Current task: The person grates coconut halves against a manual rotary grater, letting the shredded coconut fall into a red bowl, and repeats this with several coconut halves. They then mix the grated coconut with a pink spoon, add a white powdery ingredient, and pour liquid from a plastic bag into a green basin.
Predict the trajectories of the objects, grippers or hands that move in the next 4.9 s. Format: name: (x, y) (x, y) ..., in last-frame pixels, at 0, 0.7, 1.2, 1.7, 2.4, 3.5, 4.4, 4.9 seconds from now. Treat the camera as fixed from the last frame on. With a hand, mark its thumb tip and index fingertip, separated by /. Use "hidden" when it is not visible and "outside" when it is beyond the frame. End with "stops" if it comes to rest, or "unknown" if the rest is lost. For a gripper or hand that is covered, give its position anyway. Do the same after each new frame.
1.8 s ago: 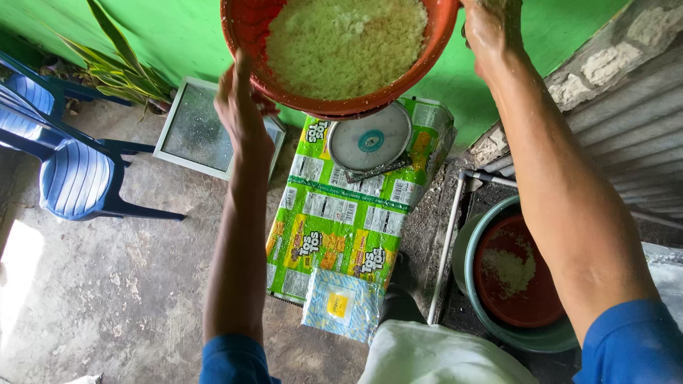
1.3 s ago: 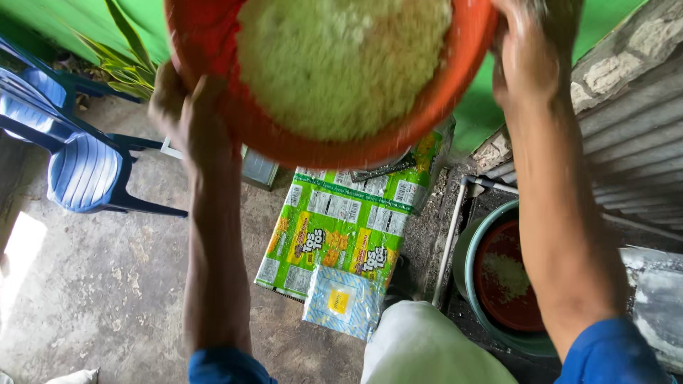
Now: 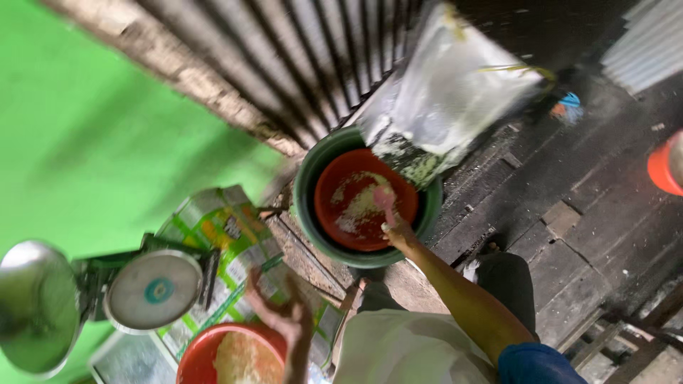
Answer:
left hand: (282, 281)/(249, 276) (507, 33)/(431, 37) (518, 27)/(440, 36) (510, 11)/(440, 35) (488, 11)/(434, 43) outside/(426, 31) outside/(429, 41) (483, 7)/(427, 48)
right hand: (367, 217)/(378, 215) outside outside outside outside outside outside outside

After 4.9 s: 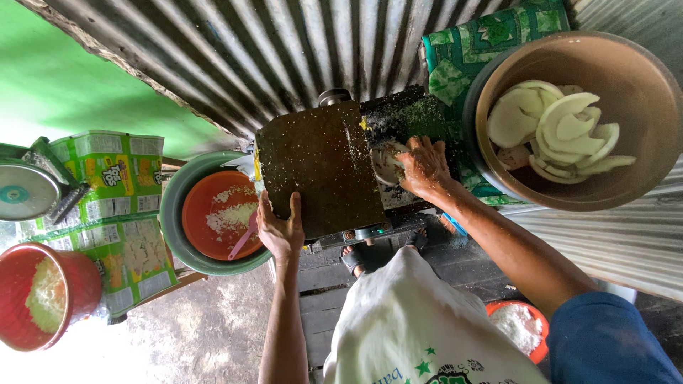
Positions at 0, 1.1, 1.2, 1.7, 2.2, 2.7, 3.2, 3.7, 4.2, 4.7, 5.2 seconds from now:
peeled coconut piece: (390, 162) (384, 158) (383, 157) (383, 155) (386, 149) (382, 150) (381, 150) (379, 147) (379, 147) (378, 148) (380, 156)
left hand: (296, 189)/(261, 185) (293, 187)/(259, 183) (293, 186)/(259, 183) (292, 182)/(257, 180) (291, 179)/(257, 176) stops
right hand: (402, 174)/(396, 157) (397, 170)/(397, 162) (396, 169)/(396, 159) (387, 166)/(390, 152) (402, 153)/(394, 132) (399, 155)/(396, 145) (395, 153)/(394, 145) (388, 149)/(386, 131) (390, 154)/(385, 130) (377, 154)/(382, 127) (390, 160)/(387, 149)

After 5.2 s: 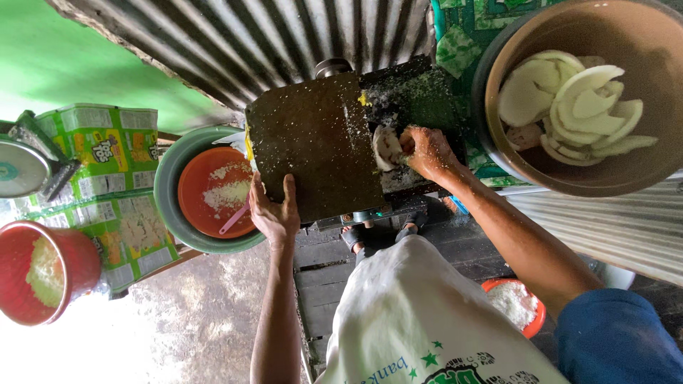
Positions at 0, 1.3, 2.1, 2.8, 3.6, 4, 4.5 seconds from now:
peeled coconut piece: (387, 147) (382, 141) (384, 131) (382, 127) (384, 125) (381, 128) (378, 129)
left hand: (289, 172)/(254, 168) (289, 163)/(251, 159) (283, 153)/(234, 153) (280, 149)/(224, 154) (279, 152)/(230, 153) stops
right hand: (399, 152)/(395, 140) (382, 145)/(388, 131) (382, 122)/(370, 108) (380, 119)/(368, 112) (387, 115)/(377, 105) stops

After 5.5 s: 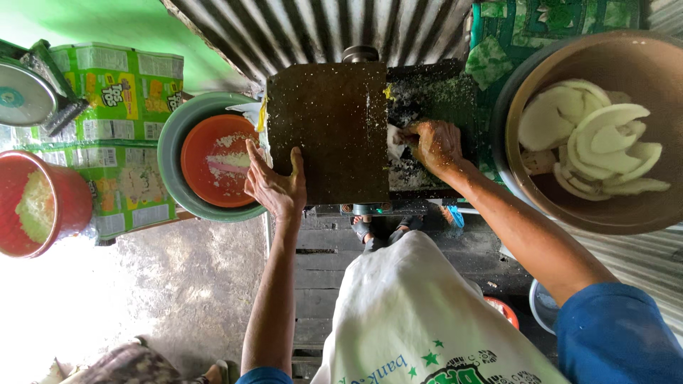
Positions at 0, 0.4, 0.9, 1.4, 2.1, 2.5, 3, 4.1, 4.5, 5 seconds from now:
large peeled coconut half: (545, 119) (545, 119) (545, 119) (545, 119) (545, 119) (545, 119) (545, 119) (545, 119) (537, 132) (544, 129)
left hand: (296, 143)/(239, 134) (297, 144)/(239, 136) (295, 145)/(236, 136) (296, 149)/(240, 139) (298, 151)/(241, 142) (297, 153)/(238, 143) (296, 152)/(236, 141) (293, 157)/(230, 148) (292, 156)/(232, 148) (294, 154)/(240, 144)
right hand: (406, 134)/(392, 127) (401, 142)/(396, 135) (401, 148)/(391, 141) (402, 145)/(393, 136) (397, 139)/(393, 131) (390, 137)/(390, 135) (385, 135)/(385, 131) (439, 123)/(440, 120) (533, 143)/(532, 117) (538, 137)/(537, 118)

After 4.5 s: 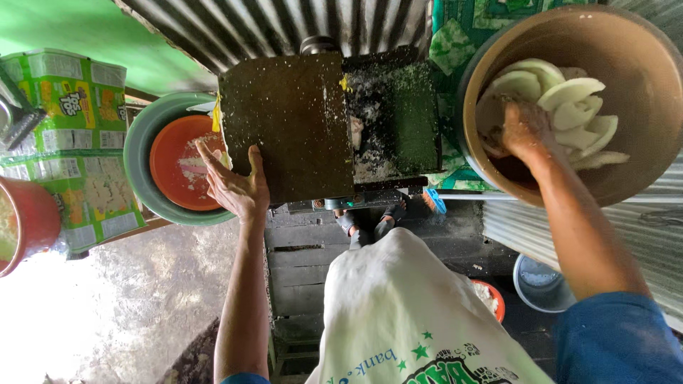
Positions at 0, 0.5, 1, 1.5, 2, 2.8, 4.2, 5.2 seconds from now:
large peeled coconut half: (502, 105) (507, 101) (477, 103) (397, 121) (383, 124) (377, 126) (373, 127) (373, 111)
left hand: (256, 146)/(191, 141) (257, 143)/(199, 136) (257, 136)/(197, 128) (256, 134)/(195, 129) (257, 137)/(196, 131) stops
right hand: (497, 115)/(494, 89) (500, 108)/(498, 89) (522, 103)/(522, 71) (403, 123)/(404, 91) (394, 133)/(396, 100) (386, 134)/(387, 104) (378, 129)/(377, 100) (377, 115)/(377, 74)

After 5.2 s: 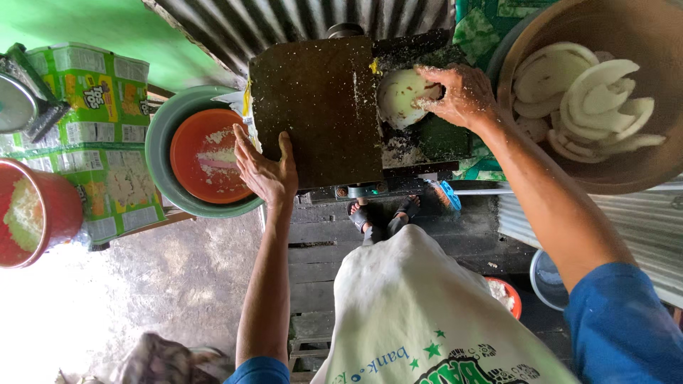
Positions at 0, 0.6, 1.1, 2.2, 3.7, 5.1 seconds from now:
large peeled coconut half: (404, 98) (400, 101) (405, 108) (402, 116) stops
right hand: (408, 102)/(409, 61) (401, 103)/(405, 74) (408, 116)/(416, 97) (415, 129)/(416, 106) (400, 123)/(405, 89) (406, 131)/(412, 102)

